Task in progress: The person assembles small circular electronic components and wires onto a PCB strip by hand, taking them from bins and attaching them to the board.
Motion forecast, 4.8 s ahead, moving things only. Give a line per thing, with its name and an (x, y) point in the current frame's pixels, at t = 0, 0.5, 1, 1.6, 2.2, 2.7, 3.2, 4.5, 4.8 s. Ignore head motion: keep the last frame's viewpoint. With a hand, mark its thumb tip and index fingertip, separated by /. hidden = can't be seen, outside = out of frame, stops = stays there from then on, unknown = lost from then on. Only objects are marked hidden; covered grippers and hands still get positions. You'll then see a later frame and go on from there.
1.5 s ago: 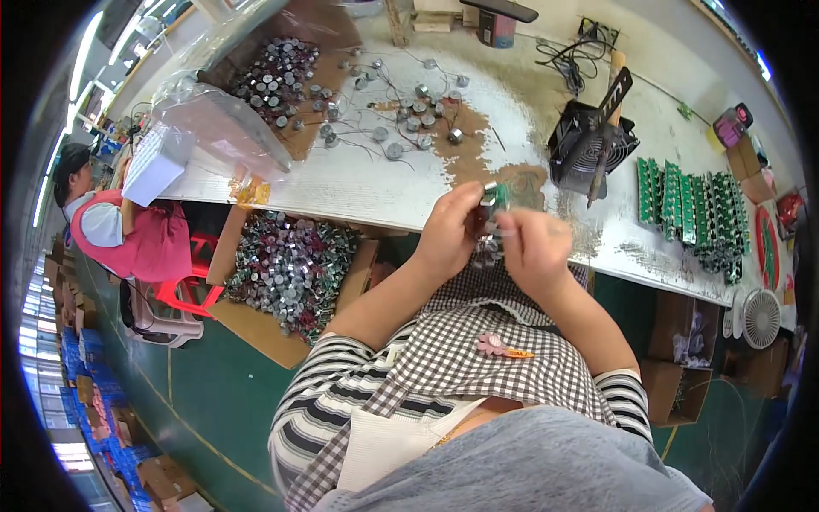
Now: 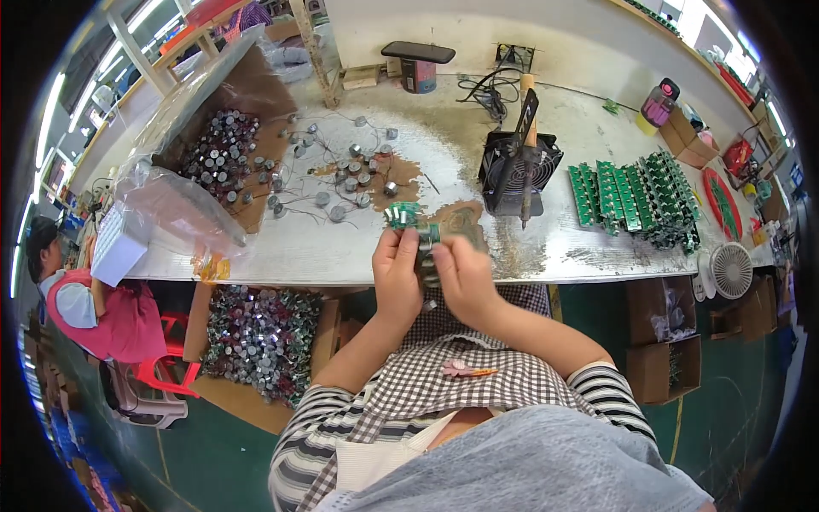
green PCB strip with wired components: (415, 233) (436, 245) (428, 253) (294, 360) hidden hidden hidden hidden hidden
thin solder wire: hidden hidden hidden hidden hidden (474, 351) hidden hidden (550, 272)
left hand: (412, 231)/(420, 222) (423, 243)/(434, 247) (419, 255)/(431, 267) (279, 367)/(288, 354) (202, 288)/(203, 277) (279, 368)/(274, 355) (283, 355)/(281, 351) (279, 105)/(270, 100) (314, 138)/(316, 135)
right hand: (436, 248)/(439, 248) (443, 250)/(451, 255) (441, 265)/(442, 269) (442, 275)/(441, 274) (477, 288)/(473, 279) (476, 283)/(473, 279) (468, 282)/(467, 279) (522, 270)/(524, 266) (548, 281)/(561, 270)

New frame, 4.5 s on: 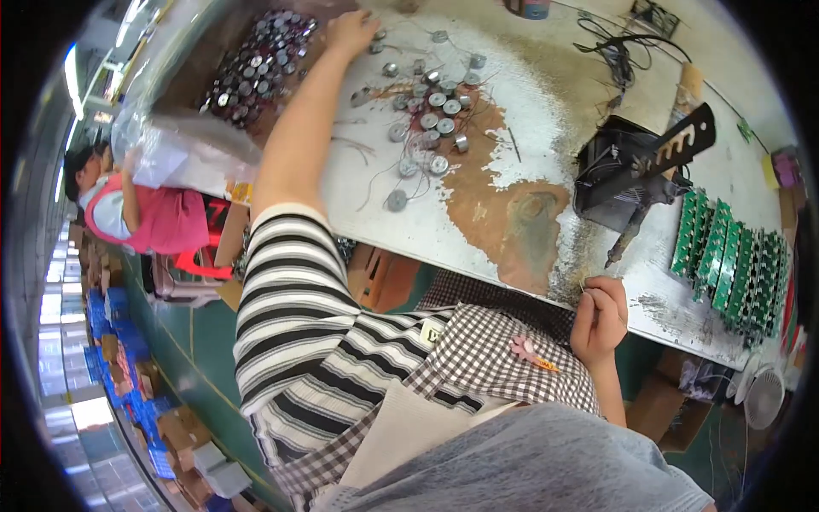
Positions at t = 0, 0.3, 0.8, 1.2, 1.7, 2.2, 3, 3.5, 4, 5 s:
green PCB strip: hidden hidden (741, 265) (628, 293) (622, 290) (637, 281) (672, 263) (665, 256) stops
thin solder wire: hidden (614, 308) (732, 284) (688, 296) (615, 311) (633, 309) (641, 292) (638, 289) (641, 286) (636, 293)
left hand: (403, 22)/(393, 15) (435, 67)/(439, 63) (509, 211)/(520, 195) (620, 306)/(616, 302) (606, 296)/(597, 283) (542, 163)/(531, 136) (583, 223)/(584, 226) (618, 276)/(613, 275) stops
right hand: (592, 291)/(595, 290) (609, 313)/(625, 312) (735, 278)/(736, 280) (612, 341)/(623, 342) (620, 316)/(619, 309) (639, 315)/(641, 315) (641, 299)/(648, 299) (639, 293)/(645, 295) (642, 291)/(650, 294) (635, 297)/(645, 302)

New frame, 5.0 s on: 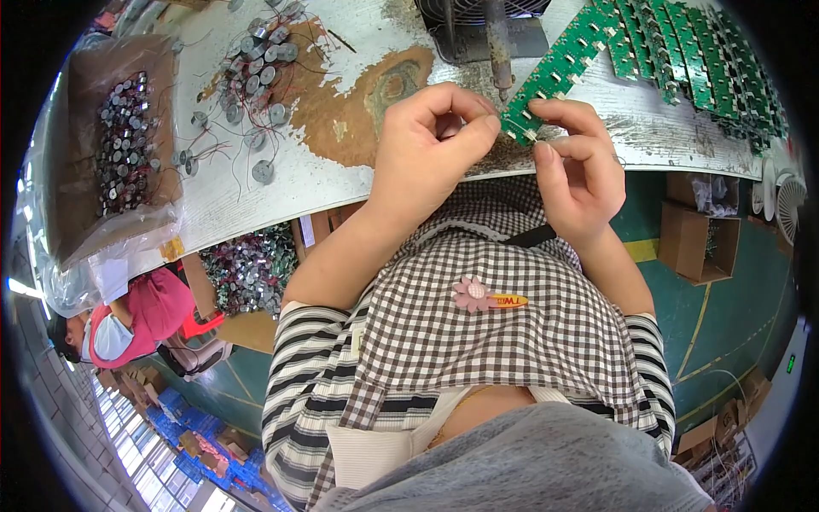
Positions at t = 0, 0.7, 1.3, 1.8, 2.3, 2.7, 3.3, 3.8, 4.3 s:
green PCB strip: (558, 73) (553, 74) (547, 94) (544, 87) (546, 78) (547, 71) (541, 78) (549, 107) (530, 102)
thin solder wire: (531, 138) (526, 138) (542, 115) (539, 120) (522, 118) (525, 118) (520, 113) (553, 120) (536, 108)
round silver component with wires: hidden hidden hidden (427, 168) hidden hidden hidden hidden (429, 56)
left hand: (496, 125)/(489, 126) (491, 126)/(484, 126) (293, 30)/(294, 19) (405, 99)/(408, 96) (491, 110)/(486, 109) (493, 102)/(486, 105) (495, 112)/(486, 108) (502, 147)/(496, 136) (302, 28)/(305, 25)
right hand: (534, 144)/(552, 146) (528, 145)/(541, 143) (552, 123)/(553, 123) (549, 127)/(552, 126) (535, 129)/(544, 128) (536, 125)/(547, 123) (530, 125)/(540, 123) (558, 129)/(561, 125) (544, 117)/(546, 116)

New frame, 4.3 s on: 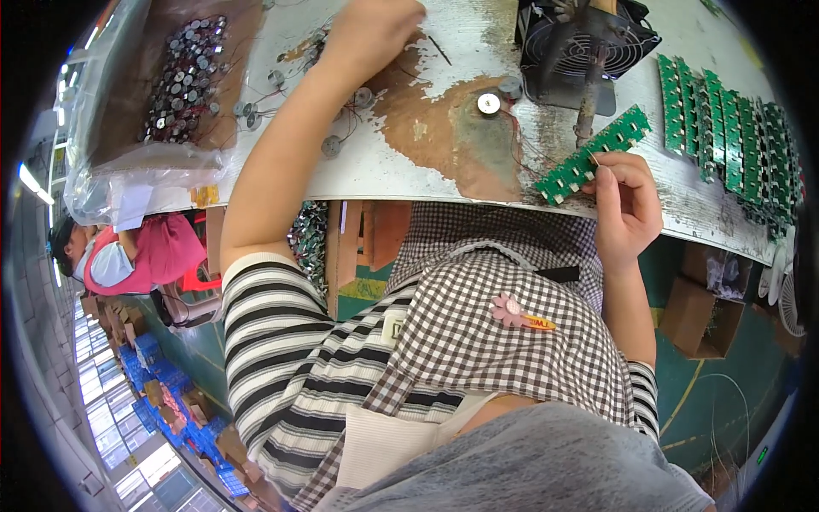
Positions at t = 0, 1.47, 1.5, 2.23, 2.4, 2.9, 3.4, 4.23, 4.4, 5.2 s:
green PCB strip: (592, 155) (595, 143) (597, 141) (594, 149) (597, 142) (591, 152) (587, 159) (577, 168) stops
thin solder wire: (596, 161) (584, 162) (585, 161) (582, 172) (584, 163) (579, 170) (583, 175) (594, 159) (591, 157) (597, 164)
left hand: (407, 25)/(409, 23) (563, 152)/(559, 152) (565, 151)/(559, 151) (561, 163)/(556, 160) (567, 155)/(560, 153) (560, 165)/(553, 160) (559, 166)/(554, 164) outside outside outside
right hand: (601, 171)/(603, 170) (591, 173)/(600, 174) (592, 171)/(601, 172) (589, 179)/(597, 181) (591, 173)/(599, 174) (584, 180)/(592, 181) (583, 182)/(592, 183) (602, 165)/(603, 167) (599, 164)/(601, 168) (605, 171)/(607, 175)

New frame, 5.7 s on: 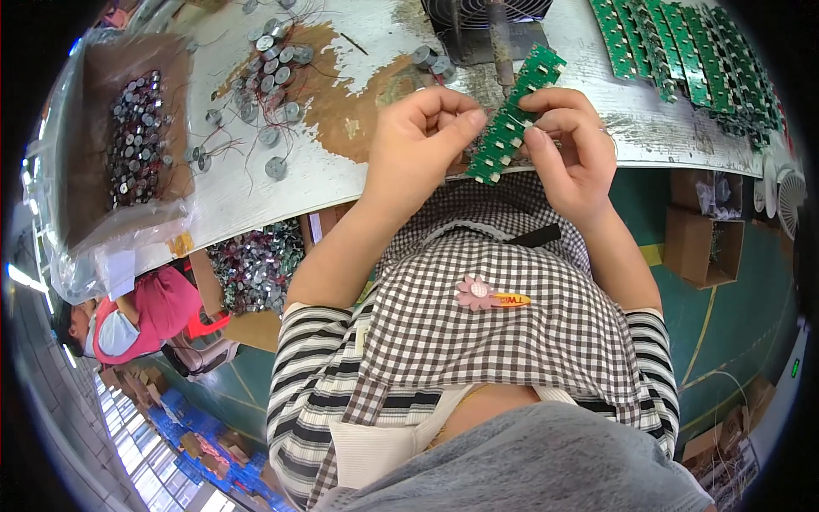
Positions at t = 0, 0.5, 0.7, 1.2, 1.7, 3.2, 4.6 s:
green PCB strip: (514, 114) (519, 112) (521, 105) (519, 108) (519, 116) (514, 134) (511, 132)
thin solder wire: (518, 123) (520, 117) (519, 110) (519, 110) (519, 120) (547, 103) (520, 121)
left hand: (486, 118)/(484, 120) (493, 116)/(489, 114) (496, 112)/(488, 111) (493, 116)/(489, 112) (494, 119)/(485, 115) (228, 138)/(223, 138) (487, 116)/(481, 113)
right hand: (529, 129)/(538, 128) (531, 123)/(540, 122) (529, 117)/(539, 115) (529, 118)/(538, 115) (529, 126)/(538, 126) (557, 102)/(554, 104) (528, 127)/(536, 123)

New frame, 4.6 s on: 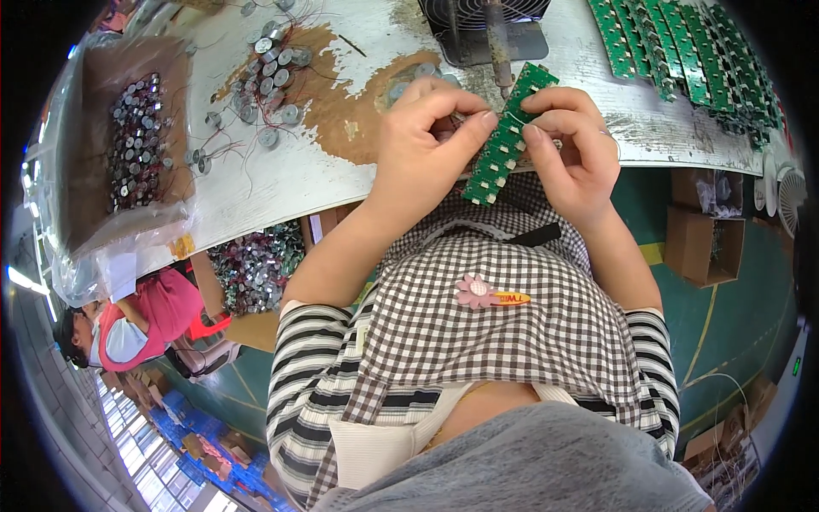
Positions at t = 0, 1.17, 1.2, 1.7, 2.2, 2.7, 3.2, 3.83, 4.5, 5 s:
green PCB strip: (509, 133) (510, 129) (510, 128) (509, 154) (514, 152) (503, 153) (506, 153) (506, 141) (505, 148) (509, 161)
thin solder wire: (518, 122) (515, 107) (515, 106) (548, 110) (543, 103) (519, 123) (521, 127) (516, 108) (517, 109) (535, 117)
round silver component with wires: hidden hidden hidden hidden hidden (429, 162) hidden hidden hidden (374, 96)
left hand: (486, 117)/(480, 114) (496, 107)/(487, 112) (495, 106)/(487, 109) (473, 105)/(455, 77) (251, 123)/(244, 106) (402, 105)/(396, 72) (495, 123)/(486, 127) (496, 116)/(489, 116) (498, 105)/(489, 107) (337, 62)/(311, 46)
right hand: (526, 128)/(535, 124) (525, 118)/(533, 114) (524, 117)/(533, 112) (554, 113)/(555, 112) (552, 107)/(552, 107) (527, 129)/(533, 126) (532, 131)/(540, 127) (527, 117)/(536, 114) (526, 115)/(536, 113) (542, 120)/(544, 120)

